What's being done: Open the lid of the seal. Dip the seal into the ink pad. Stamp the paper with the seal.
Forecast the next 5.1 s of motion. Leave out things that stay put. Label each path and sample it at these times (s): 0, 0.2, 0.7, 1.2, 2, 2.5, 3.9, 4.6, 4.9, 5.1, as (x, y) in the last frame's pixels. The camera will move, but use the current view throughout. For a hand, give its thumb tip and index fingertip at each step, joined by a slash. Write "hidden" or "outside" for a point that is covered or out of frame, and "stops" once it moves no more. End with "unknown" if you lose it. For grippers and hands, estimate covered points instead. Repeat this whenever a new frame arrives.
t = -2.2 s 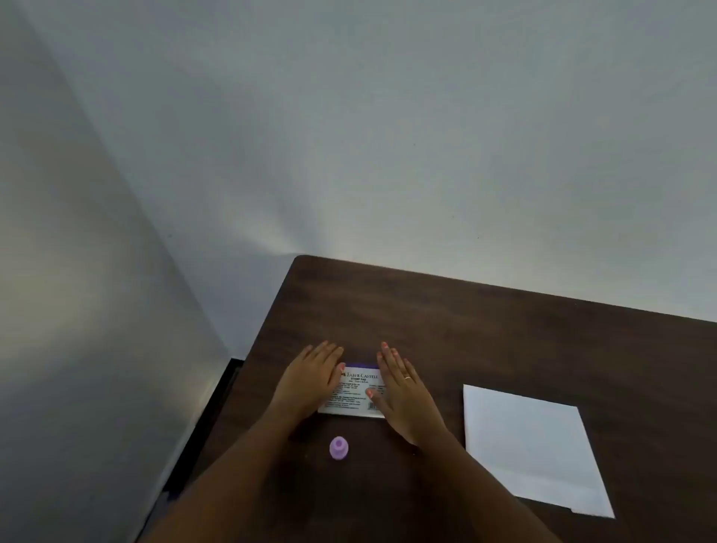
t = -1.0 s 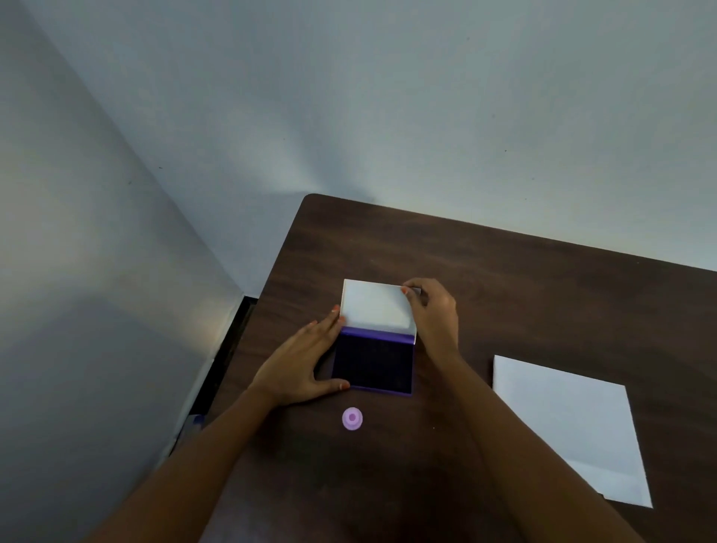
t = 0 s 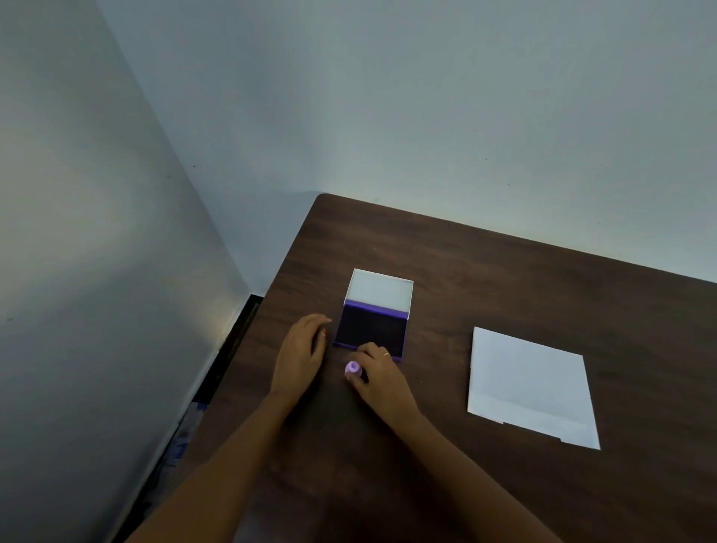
small lilac seal stamp: (353, 368) (368, 358) (395, 360) (416, 350) (411, 334) (388, 322) (559, 352) (506, 338) (488, 333) (486, 334)
round seal lid with yellow smiley: hidden (358, 362) (391, 360) (366, 352) (362, 391) stops
left hand: (322, 335)/(325, 319) (329, 360)/(334, 349) (397, 369)/(392, 344) (373, 359)/(365, 347) (348, 349)/(330, 316) (355, 351)/(334, 316) (451, 369)/(446, 342) (504, 388)/(473, 340) (505, 391)/(473, 348) (505, 391)/(474, 349)
right hand: (345, 371)/(347, 356) (364, 357)/(365, 350) (395, 362)/(385, 355) (419, 358)/(413, 345) (409, 332)/(413, 325) (387, 319)/(387, 312) (566, 352)/(558, 346) (504, 333)/(511, 330) (485, 329)/(488, 324) (483, 331)/(487, 326)

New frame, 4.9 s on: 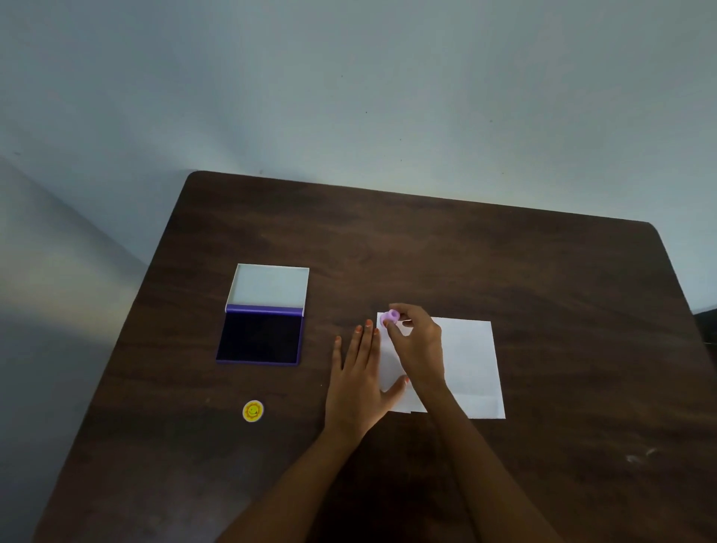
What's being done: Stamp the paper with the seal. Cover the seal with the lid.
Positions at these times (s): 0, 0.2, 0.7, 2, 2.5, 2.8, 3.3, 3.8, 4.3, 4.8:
small lilac seal stamp: (391, 317) (390, 318) (389, 320) (450, 315) (437, 328) (409, 338) (315, 387) (290, 395) (274, 401) (257, 395)
left hand: (411, 377)/(379, 334) (410, 378)/(380, 335) (410, 380)/(380, 337) (409, 374)/(375, 323) (405, 368)/(374, 323) (323, 360)/(319, 334) (275, 423)/(251, 381) (253, 414)/(260, 402) (260, 418)/(268, 403) (244, 398)/(248, 388)
right hand: (386, 315)/(390, 307) (385, 316)/(391, 308) (384, 320)/(390, 308) (452, 314)/(446, 313) (442, 328)/(432, 324) (414, 337)/(405, 338) (304, 393)/(314, 378) (277, 402)/(290, 384) (256, 412)/(270, 390) (244, 400)/(251, 390)

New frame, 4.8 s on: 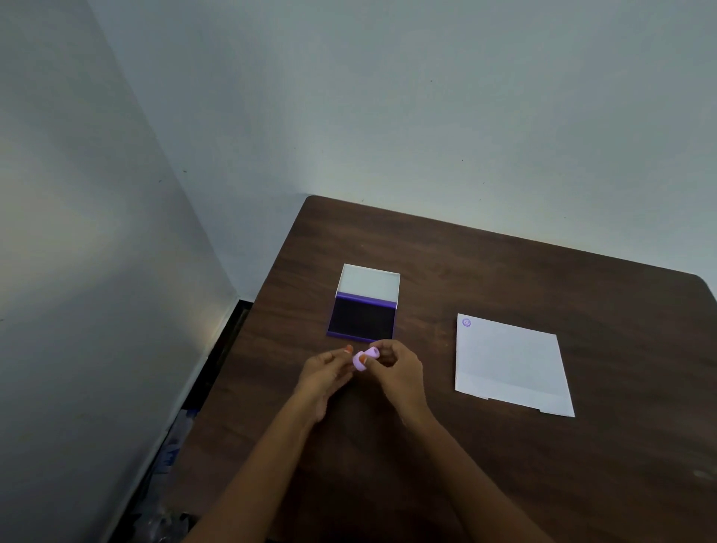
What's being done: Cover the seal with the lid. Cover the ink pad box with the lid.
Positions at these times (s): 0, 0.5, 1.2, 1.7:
left hand: (359, 356)/(357, 353) (319, 309)/(317, 300) (346, 270)/(329, 269) (332, 276)/(341, 282)
right hand: (359, 357)/(366, 350) (349, 356)/(358, 339) (388, 277)/(399, 277) (398, 304)/(405, 282)

